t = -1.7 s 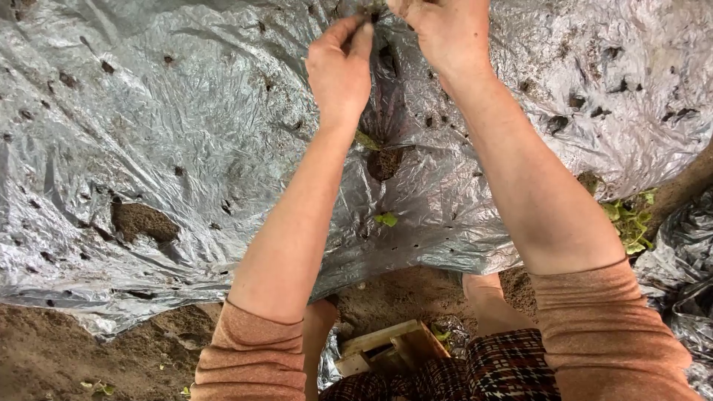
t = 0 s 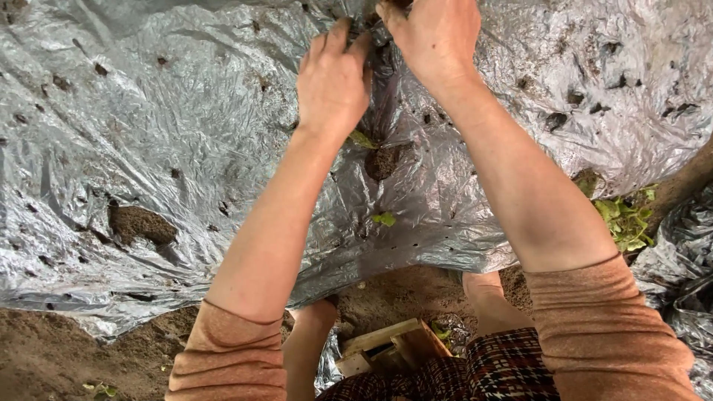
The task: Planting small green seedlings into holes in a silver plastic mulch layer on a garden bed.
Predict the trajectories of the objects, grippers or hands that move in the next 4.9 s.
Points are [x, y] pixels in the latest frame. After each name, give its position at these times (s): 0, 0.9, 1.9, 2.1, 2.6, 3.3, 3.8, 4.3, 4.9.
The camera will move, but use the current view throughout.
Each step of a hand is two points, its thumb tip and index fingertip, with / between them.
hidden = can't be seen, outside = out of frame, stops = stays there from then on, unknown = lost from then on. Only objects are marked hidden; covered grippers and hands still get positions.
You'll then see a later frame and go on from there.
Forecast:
light green seedling with pale stem: hidden [349, 16] [345, 1] stops
wilted brownish-green seedling: [587, 183] [587, 183] [587, 183] [587, 183] [593, 189] [615, 180] [548, 192] [546, 195] [539, 200]
left hand: [357, 70]/[367, 40] [356, 76]/[362, 34] [327, 196]/[330, 173] [397, 209]/[404, 188] [460, 228]/[484, 202] [499, 241]/[508, 220] [497, 204]/[493, 197] [494, 201]/[496, 199] [495, 214]/[494, 217]
right hand: [383, 8]/outside [400, 14]/[400, 12] [632, 169]/[644, 155] [650, 237]/[654, 226] [595, 216]/[597, 206] [593, 203]/[600, 201] [531, 203]/[538, 201] [524, 207]/[534, 205] [519, 212]/[537, 210]

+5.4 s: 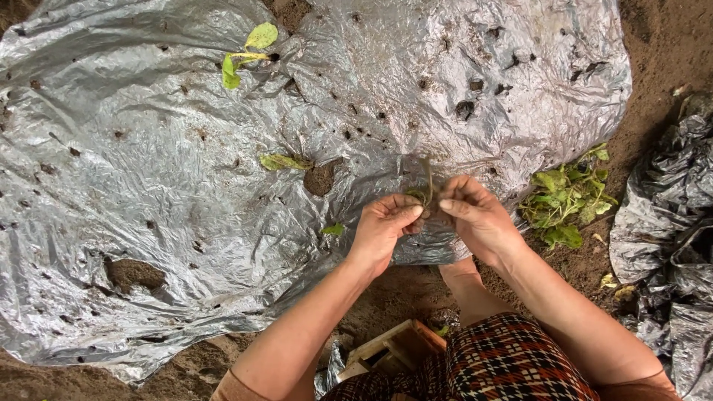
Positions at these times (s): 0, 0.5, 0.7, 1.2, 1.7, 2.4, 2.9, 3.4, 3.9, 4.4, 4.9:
wilted brownish-green seedling: [426, 189] [434, 193] [434, 193] [429, 183] [403, 176] [387, 17] hidden hidden hidden hidden hidden
left hand: [420, 209]/[419, 206] [419, 220]/[419, 196] [420, 226]/[423, 194] [401, 208]/[387, 161] [385, 195]/[380, 156] [388, 119]/[366, 69] [389, 126]/[376, 79] [377, 132]/[374, 89] [364, 143]/[380, 110] [410, 195]/[425, 168] [406, 209]/[433, 173]
right hand: [443, 204]/[448, 194] [432, 215]/[429, 213] [425, 216]/[426, 214] [423, 210]/[429, 207] [406, 195]/[394, 190] [366, 31]/[376, 15] unknown

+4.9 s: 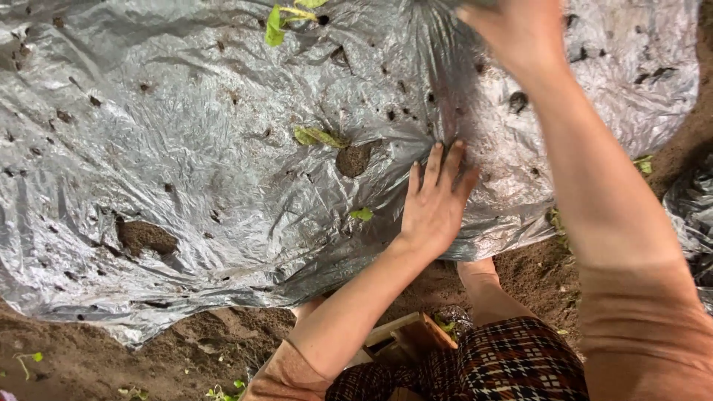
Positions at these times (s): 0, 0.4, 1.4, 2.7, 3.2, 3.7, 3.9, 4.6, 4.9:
broad-leaved green seedling: hidden hidden [586, 190] [500, 208] [539, 156] [461, 87] hidden hidden hidden
left hand: [440, 202]/[475, 167] [429, 216]/[487, 173] [481, 226]/[488, 192] [489, 209]/[487, 208] [470, 185]/[471, 154] [454, 196]/[464, 145] [455, 193]/[460, 146] [445, 188]/[464, 157] [445, 225]/[481, 188]

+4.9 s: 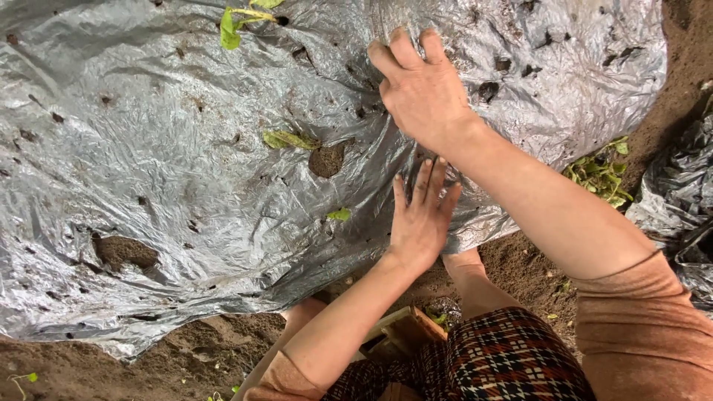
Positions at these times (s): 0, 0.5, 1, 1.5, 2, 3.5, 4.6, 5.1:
small two-leaf green seedling: hidden hidden hidden hidden hidden [511, 214] [486, 218] [492, 220]
left hand: [426, 221]/[459, 182] [448, 212]/[462, 186] [447, 223]/[461, 197] [368, 345]/[442, 290] [435, 313]/[458, 287] [492, 223]/[498, 214] [471, 212]/[473, 204] [478, 229]/[480, 214]
right hand: [407, 112]/[406, 96] [434, 140]/[425, 137] [455, 147]/[434, 142] [585, 181]/[582, 170] [591, 188]/[594, 180] [512, 226]/[509, 214] [493, 227]/[494, 225] [495, 225]/[499, 222]

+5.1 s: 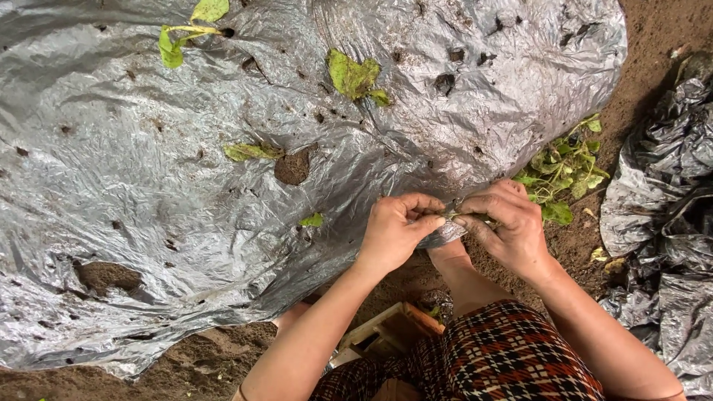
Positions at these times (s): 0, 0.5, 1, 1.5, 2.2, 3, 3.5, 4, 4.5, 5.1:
small two-leaf green seedling: [455, 214] [460, 215] [454, 213] [449, 210] [438, 208] [394, 157] hidden hidden hidden [401, 141]
left hand: [442, 224]/[443, 209] [439, 220]/[439, 211] [435, 223]/[433, 217] [429, 220]/[431, 220] [415, 218]/[418, 218] [383, 212]/[390, 176] [385, 208]/[390, 178] [387, 208]/[390, 185] [385, 212]/[390, 187] [390, 217]/[392, 173]
right hand: [458, 218]/[461, 215] [462, 223]/[456, 212] [459, 221]/[452, 211] [451, 219]/[445, 210] [439, 215]/[436, 209] [395, 156]/[400, 151] [385, 161]/[391, 155] [390, 151]/[393, 158] [382, 150]/[388, 158] [578, 160]/[562, 156]

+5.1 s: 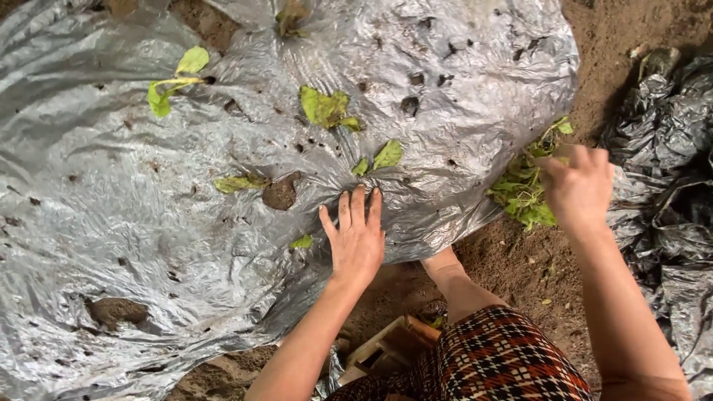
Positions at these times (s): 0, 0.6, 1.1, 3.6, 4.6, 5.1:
thin green seedling: hidden [595, 158] [448, 188] hidden hidden hidden
leafy green seedling: hidden hidden hidden hidden [553, 186] [573, 191]
left hand: [379, 232]/[375, 190] [381, 233]/[375, 191] [448, 238]/[443, 219] [396, 249]/[399, 216] [389, 252]/[403, 220] [387, 252]/[403, 221]
right hand: [550, 161]/[536, 159] [584, 166]/[591, 165] [470, 200]/[471, 197] outside [552, 185]/[557, 183] [592, 176]/[598, 175]

